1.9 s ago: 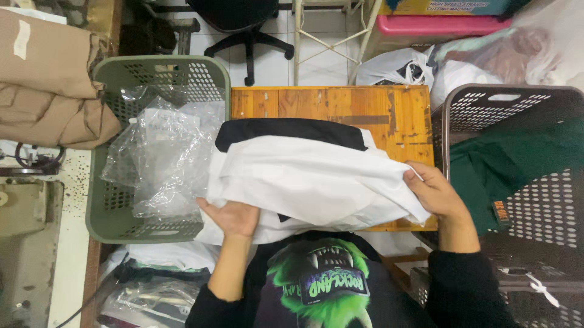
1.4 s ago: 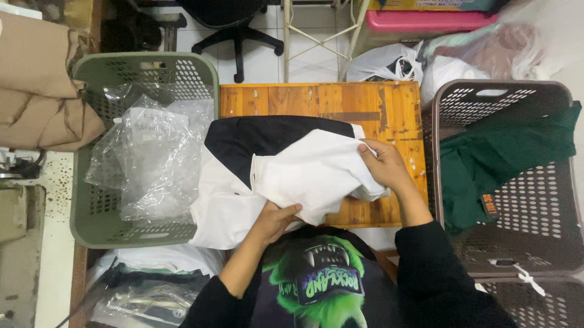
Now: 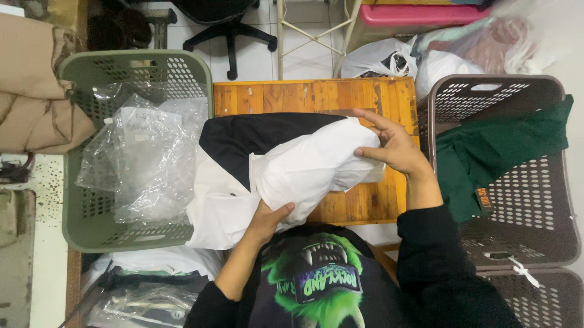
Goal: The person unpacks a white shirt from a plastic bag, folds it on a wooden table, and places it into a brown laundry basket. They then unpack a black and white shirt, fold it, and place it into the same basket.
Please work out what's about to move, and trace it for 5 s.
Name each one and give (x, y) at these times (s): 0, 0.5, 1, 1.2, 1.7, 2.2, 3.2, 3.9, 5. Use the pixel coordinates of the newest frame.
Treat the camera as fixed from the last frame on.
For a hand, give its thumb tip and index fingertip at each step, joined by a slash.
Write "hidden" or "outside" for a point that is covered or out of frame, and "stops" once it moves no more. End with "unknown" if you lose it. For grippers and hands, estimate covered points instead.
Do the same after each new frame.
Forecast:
black and white shirt: (281, 169) (282, 168) (283, 169) (283, 169) (266, 171) (262, 179) (269, 184) (290, 176) (304, 171)
left hand: (296, 201)/(282, 181) (291, 191)/(284, 176) (280, 188)/(280, 180) (284, 192)/(282, 181) (226, 189)/(214, 169) (268, 201)/(222, 183) (246, 175)/(269, 172) (244, 176)/(271, 171) (213, 193)/(201, 150)
right hand: (356, 153)/(356, 108) (359, 135)/(357, 113) (359, 131)/(362, 106) (357, 132)/(368, 93) (331, 209)/(327, 169) (340, 188)/(333, 179) (331, 165)/(327, 161) (383, 113)/(380, 109) (393, 141)/(393, 118)

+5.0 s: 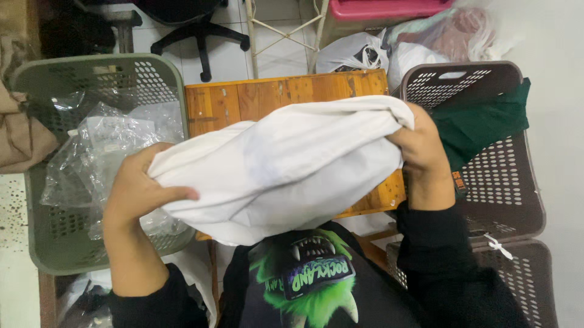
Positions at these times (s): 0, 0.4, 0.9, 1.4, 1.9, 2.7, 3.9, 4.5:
black and white shirt: (283, 169) (277, 137) (276, 144) (276, 146) (276, 146) (295, 151) (285, 156) (293, 168)
left hand: (191, 199)/(175, 156) (193, 133)/(181, 100) (262, 205)/(246, 175) (258, 206)/(237, 178) unknown
right hand: (368, 133)/(366, 109) (347, 116)/(374, 66) (317, 191)/(319, 154) (323, 185)/(321, 159) (325, 181)/(321, 161) (285, 190)/(282, 175) (303, 157)/(314, 138) (300, 186)/(327, 153)

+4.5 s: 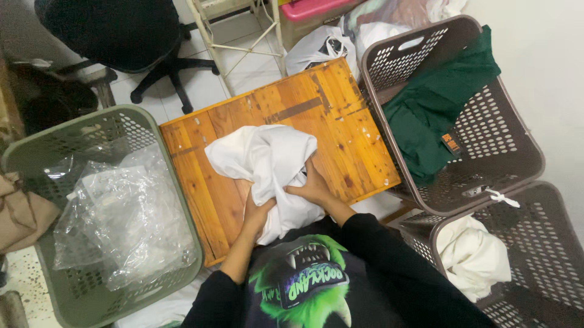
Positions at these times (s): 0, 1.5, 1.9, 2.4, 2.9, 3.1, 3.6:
black and white shirt: (272, 173) (571, 280) (559, 281) outside (550, 275) (492, 257) (489, 250)
left hand: (279, 197)/(261, 181) (304, 208)/(310, 184) (418, 254)/(443, 216) (524, 251)/(536, 246) (512, 251)/(506, 240) (445, 240)/(452, 231) (430, 251)/(449, 258)
right hand: (285, 188)/(304, 150) (464, 263)/(471, 243) (505, 287)/(512, 268) (582, 324)/outside (540, 292)/(524, 289) (463, 278)/(458, 284) (482, 272)/(502, 292)

